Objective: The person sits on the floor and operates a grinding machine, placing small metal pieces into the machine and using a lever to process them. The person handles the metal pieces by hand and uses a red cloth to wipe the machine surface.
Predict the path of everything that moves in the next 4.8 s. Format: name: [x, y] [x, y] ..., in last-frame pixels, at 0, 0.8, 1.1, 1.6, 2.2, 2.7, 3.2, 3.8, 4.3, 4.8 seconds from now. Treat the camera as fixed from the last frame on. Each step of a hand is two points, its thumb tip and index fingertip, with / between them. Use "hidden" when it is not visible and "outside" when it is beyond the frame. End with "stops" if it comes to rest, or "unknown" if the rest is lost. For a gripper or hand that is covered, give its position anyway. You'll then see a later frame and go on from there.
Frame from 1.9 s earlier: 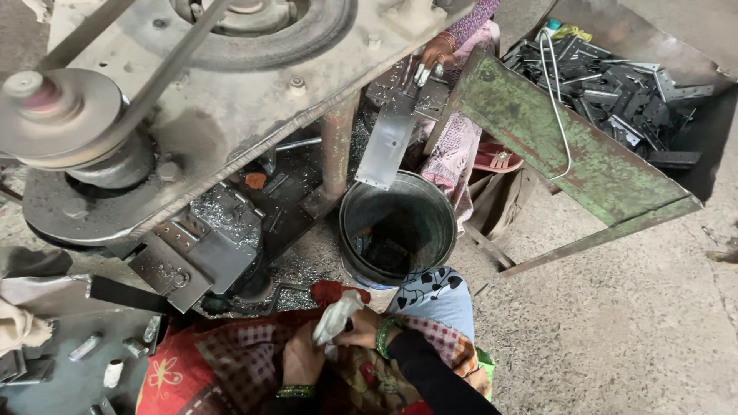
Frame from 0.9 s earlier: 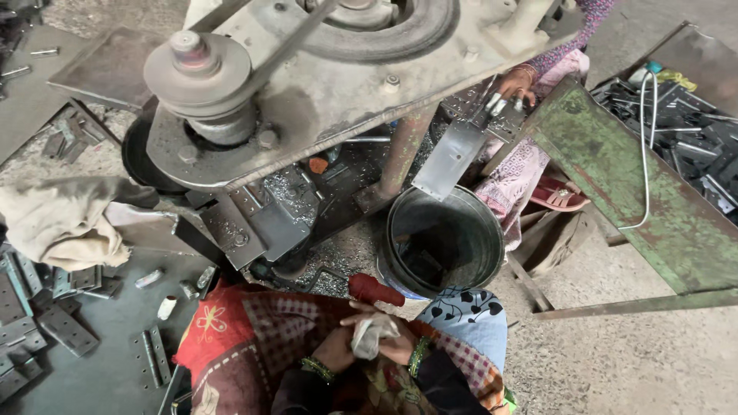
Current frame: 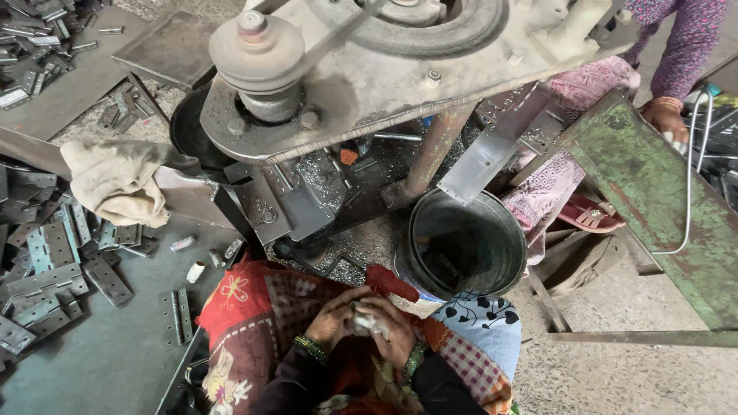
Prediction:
crumpled white rag: [364, 322] [357, 313] [369, 313] [304, 365] outside hidden hidden hidden hidden hidden
red patchwork cloth: [300, 329] [300, 329] [300, 329] [300, 329] [300, 329] [300, 329] [300, 329] [324, 348] [296, 391] [322, 368]
left hand: [356, 310]/[368, 289] [358, 294]/[362, 287] [376, 323]/[369, 292] [306, 385]/[309, 350] outside outside outside outside/[271, 404] outside [216, 337]/[219, 340]
right hand: [371, 327]/[359, 309] [360, 326]/[352, 297] [370, 318]/[376, 296] [404, 289]/[399, 280] [406, 280]/[401, 272] [403, 280]/[399, 273] [399, 282]/[396, 275] [463, 358]/[473, 329] [487, 400]/[496, 385] [472, 393]/[469, 371]

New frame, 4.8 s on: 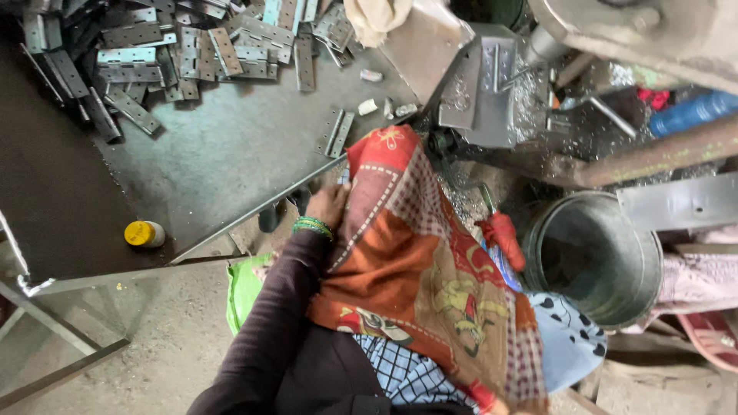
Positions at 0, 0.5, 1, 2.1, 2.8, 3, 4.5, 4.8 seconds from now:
red patchwork cloth: [415, 271] [400, 253] [400, 245] [418, 304] [409, 284] [408, 301] [408, 271] [405, 267]
left hand: [350, 184]/[346, 188] [346, 153]/[344, 147] [382, 137]/[381, 129] [393, 196]/[397, 173] [361, 163]/[356, 152] [392, 174]/[386, 151] [435, 330]/[454, 303] [433, 319]/[446, 299]
right hand: [510, 388]/[519, 372] [529, 292]/[534, 269] [481, 259]/[480, 250] outside outside/[650, 401] outside/[638, 394] [502, 303]/[512, 295] [461, 305]/[470, 299]

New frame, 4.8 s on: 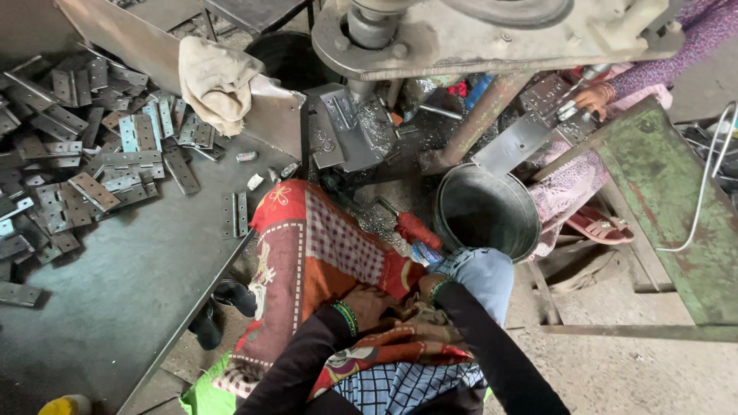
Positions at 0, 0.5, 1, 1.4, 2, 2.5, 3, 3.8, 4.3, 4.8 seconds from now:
red patchwork cloth: [346, 288] [361, 279] [368, 288] [368, 297] [368, 297] [345, 291] [287, 304] stops
left hand: [394, 322]/[397, 302] [400, 298]/[402, 285] [391, 295]/[396, 277] [387, 296]/[389, 283] [383, 291]/[383, 273] [277, 184]/[276, 171] [353, 188]/[344, 181] [368, 188]/[349, 186] [388, 227]/[372, 204] [410, 204]/[405, 189]
right hand: [412, 300]/[417, 292] [414, 295]/[420, 289] [429, 277]/[431, 277] [483, 238]/[477, 242] [470, 234]/[464, 236] [428, 250]/[426, 250] [396, 268]/[392, 250] [393, 291]/[396, 280] [387, 271]/[388, 259] [425, 312]/[423, 304]

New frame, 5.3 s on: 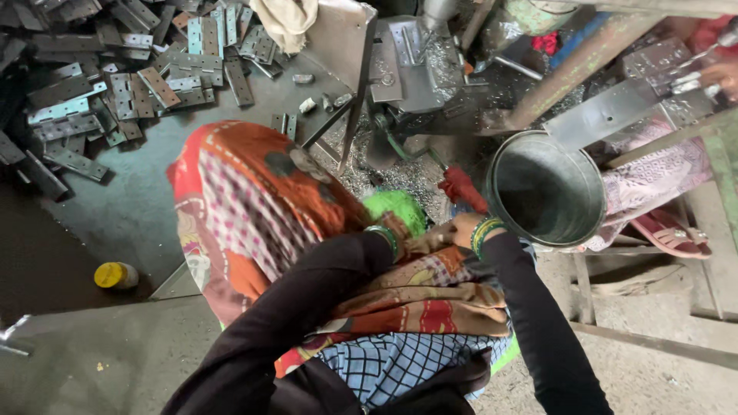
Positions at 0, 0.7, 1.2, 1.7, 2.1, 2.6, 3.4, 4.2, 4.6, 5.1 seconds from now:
red patchwork cloth: [311, 242] [319, 242] [342, 225] [316, 228] [311, 214] [326, 211] stops
white finger guard: [308, 105] [308, 105] [308, 105] [308, 105] [308, 105] [308, 105] [308, 105] [331, 94] [417, 120] [400, 108]
left hand: [415, 251]/[411, 237] [367, 153]/[366, 141] [352, 188]/[344, 182] [334, 228]/[320, 225] [374, 219]/[355, 217] [402, 185]/[396, 178] [242, 6]/outside [292, 39]/[295, 32] [401, 111]/[416, 79] [395, 115]/[418, 76]
right hand: [441, 235]/[442, 228] [403, 240]/[407, 239] [381, 239]/[390, 241] [387, 234]/[390, 230] [388, 234]/[382, 220] [412, 209]/[394, 211] [373, 180]/[370, 171] [331, 108]/[334, 93] [427, 121]/[424, 114] [400, 106]/[401, 99]

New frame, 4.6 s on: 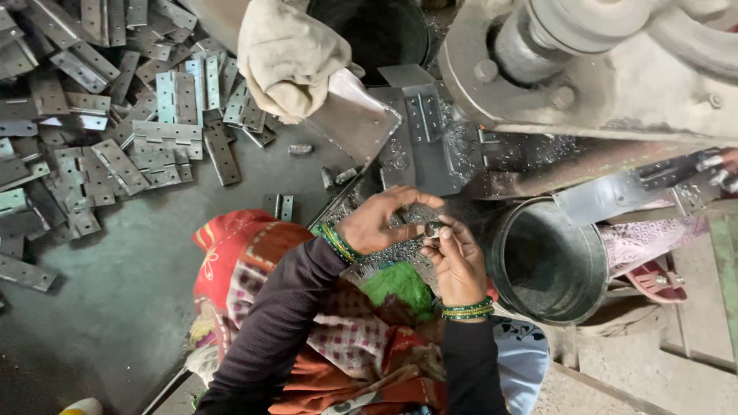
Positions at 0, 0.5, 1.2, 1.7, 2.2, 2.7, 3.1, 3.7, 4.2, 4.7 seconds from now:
white finger guard: [434, 229] [420, 232] [260, 133] [375, 179] [394, 196] [391, 186] [398, 190] [372, 181] [393, 201] [220, 139]
grey finger guard: [326, 178] [326, 178] [329, 174] [417, 206] [430, 209] [417, 195] [425, 204] [456, 203] [416, 194] [234, 121]
left hand: [420, 235]/[441, 200] [413, 238]/[444, 200] [261, 139]/[264, 122] [377, 184]/[392, 175] [399, 196]/[424, 191] [393, 192]/[415, 176] [397, 192]/[420, 184] [372, 181]/[402, 182] [397, 208]/[417, 198] [218, 145]/[230, 119]
right hand: [446, 232]/[441, 218] [421, 230]/[419, 212] [326, 185]/[330, 166] [417, 217]/[426, 196] [431, 220]/[439, 203] [420, 205]/[423, 185] [425, 206]/[420, 188] [457, 208]/[459, 189] [413, 197]/[415, 175] [306, 168]/[302, 148]

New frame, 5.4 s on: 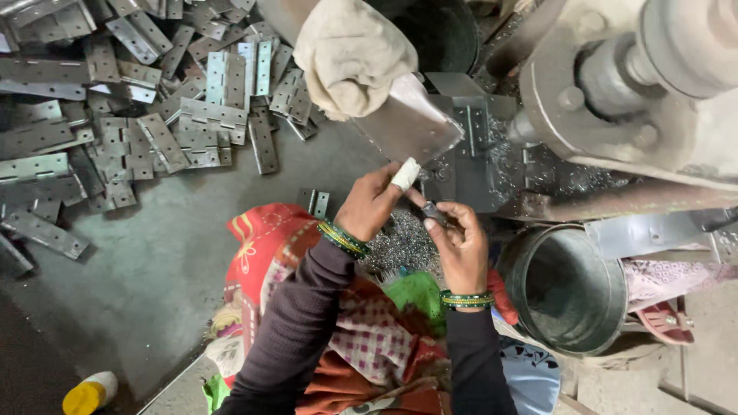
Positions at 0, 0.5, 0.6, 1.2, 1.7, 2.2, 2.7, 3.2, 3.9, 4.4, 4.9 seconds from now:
white finger guard: [406, 174] [418, 185] [422, 190] [407, 181] [334, 134] [333, 132] [424, 198] [422, 203] [456, 280] [464, 272] [458, 259]
grey finger guard: hidden hidden hidden hidden [346, 120] [351, 120] [451, 189] [454, 190] [486, 234] [519, 240] [476, 247]
grey finger guard: [434, 212] [444, 213] [441, 211] [428, 190] [389, 158] [353, 129] [456, 204] [459, 202] [483, 247] [523, 273] hidden
grey finger guard: [383, 179] [383, 179] [383, 179] [379, 180] [377, 181] [380, 183] [477, 240] [496, 249] [470, 189] [493, 205] hidden
left hand: [401, 181]/[413, 165] [417, 192]/[426, 173] [422, 196]/[432, 178] [406, 189]/[421, 171] [333, 141]/[339, 123] [331, 139]/[345, 123] [432, 197]/[454, 192] [431, 201]/[455, 192] [436, 282]/[471, 240] [471, 281]/[502, 209] [470, 268]/[492, 206]
right hand: [430, 223]/[439, 206] [436, 219]/[448, 204] [428, 216]/[440, 200] [431, 197]/[437, 179] [382, 183]/[377, 174] [377, 194]/[380, 172] [475, 252]/[490, 236] [502, 258]/[498, 231] [523, 246]/[494, 226] [541, 250]/[527, 235] [490, 244]/[479, 242]

